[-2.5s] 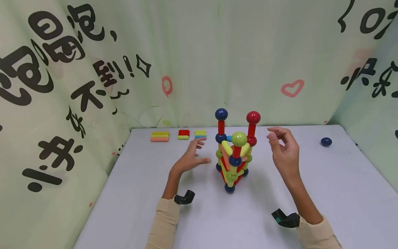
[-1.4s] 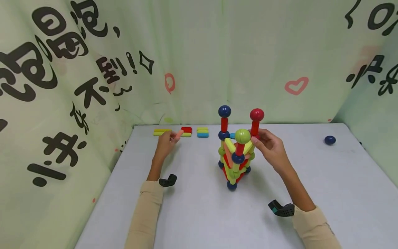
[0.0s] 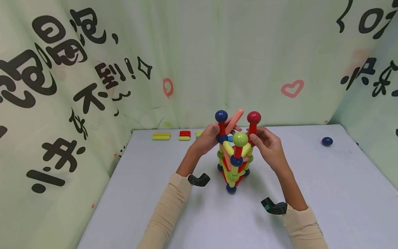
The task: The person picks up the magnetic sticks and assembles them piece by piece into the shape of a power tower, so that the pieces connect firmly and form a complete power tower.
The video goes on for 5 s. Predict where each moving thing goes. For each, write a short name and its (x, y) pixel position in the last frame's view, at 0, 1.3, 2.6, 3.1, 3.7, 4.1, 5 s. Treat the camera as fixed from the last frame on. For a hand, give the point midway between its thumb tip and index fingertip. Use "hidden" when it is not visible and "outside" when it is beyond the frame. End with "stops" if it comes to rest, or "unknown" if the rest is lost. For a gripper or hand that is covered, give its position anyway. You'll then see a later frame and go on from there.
magnetic stick-and-ball tower: (236, 158) (244, 158) (240, 166) (240, 165) (239, 166) (239, 165) (248, 162)
long pink stick: (233, 122) (252, 129) (253, 144) (252, 144) (252, 144) (252, 144) (254, 152)
long light green stick: (161, 138) (156, 138) (208, 132) (227, 130) (236, 138) (236, 137) (253, 134)
left hand: (234, 121) (180, 133) (213, 129) (231, 132) (237, 134) (218, 132) (171, 139)
right hand: (254, 133) (255, 148) (253, 161) (259, 139) (249, 128) (251, 135) (262, 165)

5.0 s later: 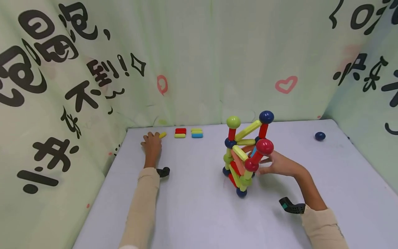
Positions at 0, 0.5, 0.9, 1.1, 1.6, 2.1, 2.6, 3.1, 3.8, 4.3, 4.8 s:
magnetic stick-and-ball tower: (244, 158) (244, 158) (243, 159) (242, 159) (241, 159) (240, 157) (239, 150) (236, 144) stops
long pink stick: (249, 148) (249, 148) (245, 150) (247, 150) (250, 150) (254, 149) (245, 142) (239, 133) stops
long light green stick: (248, 130) (248, 130) (248, 131) (246, 131) (248, 131) (248, 132) (247, 127) (243, 122) stops
long yellow stick: (161, 136) (183, 130) (221, 142) (228, 147) (235, 144) (233, 140) (233, 124) (231, 118) stops
short light green stick: (180, 136) (180, 136) (180, 136) (180, 136) (180, 136) (180, 136) (180, 136) (182, 140) (221, 111) (229, 114) (229, 113)
left hand: (166, 137) (189, 130) (226, 139) (233, 143) (240, 140) (212, 130) (187, 136) (189, 139) (223, 111) (229, 112) (220, 113)
right hand: (257, 161) (251, 172) (248, 172) (245, 172) (245, 173) (244, 174) (241, 170) (239, 164) stops

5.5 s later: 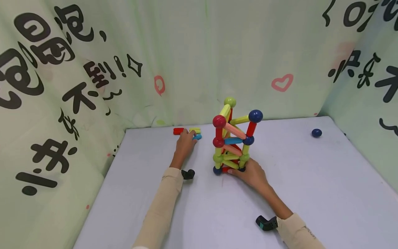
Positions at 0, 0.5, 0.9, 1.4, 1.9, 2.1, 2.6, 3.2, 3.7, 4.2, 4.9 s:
magnetic stick-and-ball tower: (233, 142) (232, 142) (233, 143) (233, 143) (232, 143) (232, 143) (232, 143) (233, 142) (231, 142) (224, 143) (224, 144)
short blue stick: (197, 137) (204, 108) (230, 90) (243, 106) (245, 110) (231, 111) stops
short light green stick: (195, 132) (195, 132) (195, 132) (195, 132) (195, 132) (195, 132) (195, 132) (195, 137) (198, 119) (209, 110) (226, 120)
left hand: (202, 139) (209, 112) (233, 93) (247, 106) (249, 106) (234, 96) (204, 129) (201, 138) (206, 113) (216, 110) (228, 121)
right hand: (238, 163) (237, 163) (237, 162) (236, 162) (238, 164) (237, 164) (238, 164) (238, 164) (237, 165) (231, 165) (244, 131)

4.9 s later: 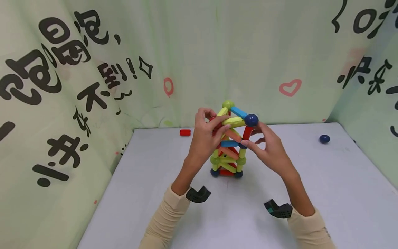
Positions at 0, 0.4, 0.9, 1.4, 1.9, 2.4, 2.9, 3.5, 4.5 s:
short light green stick: (202, 131) (202, 131) (202, 131) (202, 136) (214, 93) (230, 93) stops
short red stick: (185, 134) (185, 134) (185, 134) (185, 134) (185, 134) (185, 134) (185, 134) (185, 134) (207, 103)
left hand: (234, 123) (228, 118) (206, 130) (206, 137) (220, 96) (235, 94) (221, 95) (191, 135) (214, 104)
right hand: (250, 133) (247, 132) (241, 158) (238, 170) (237, 169) stops

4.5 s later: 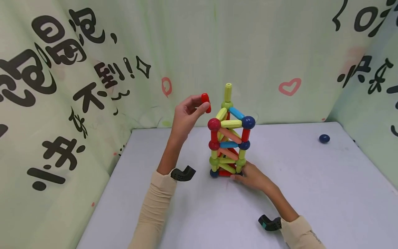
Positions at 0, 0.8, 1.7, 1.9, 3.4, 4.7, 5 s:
short red stick: (206, 103) (251, 109) stops
short red stick: (184, 131) (184, 131) (184, 131) (187, 132) (215, 110) (214, 115) (214, 115)
dark blue ball: (324, 138) (324, 138) (324, 138) (324, 138) (324, 138) (321, 140) (301, 123)
left hand: (213, 105) (257, 109) (193, 130) (193, 134) (220, 110) (220, 121) (221, 121)
right hand: (236, 167) (236, 167) (237, 168) (237, 168) (237, 169) (321, 140) (299, 121)

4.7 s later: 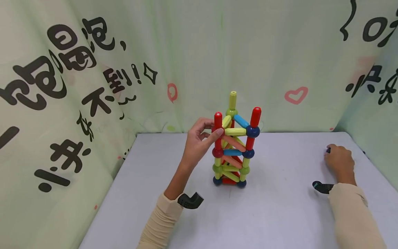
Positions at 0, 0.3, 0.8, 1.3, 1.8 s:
dark blue ball: (329, 150) (307, 131) (249, 85) (233, 86) (229, 96)
left hand: (224, 128) (225, 128) (225, 127) (224, 125) (228, 119)
right hand: (329, 150) (305, 129) (254, 86) (239, 92) (238, 104)

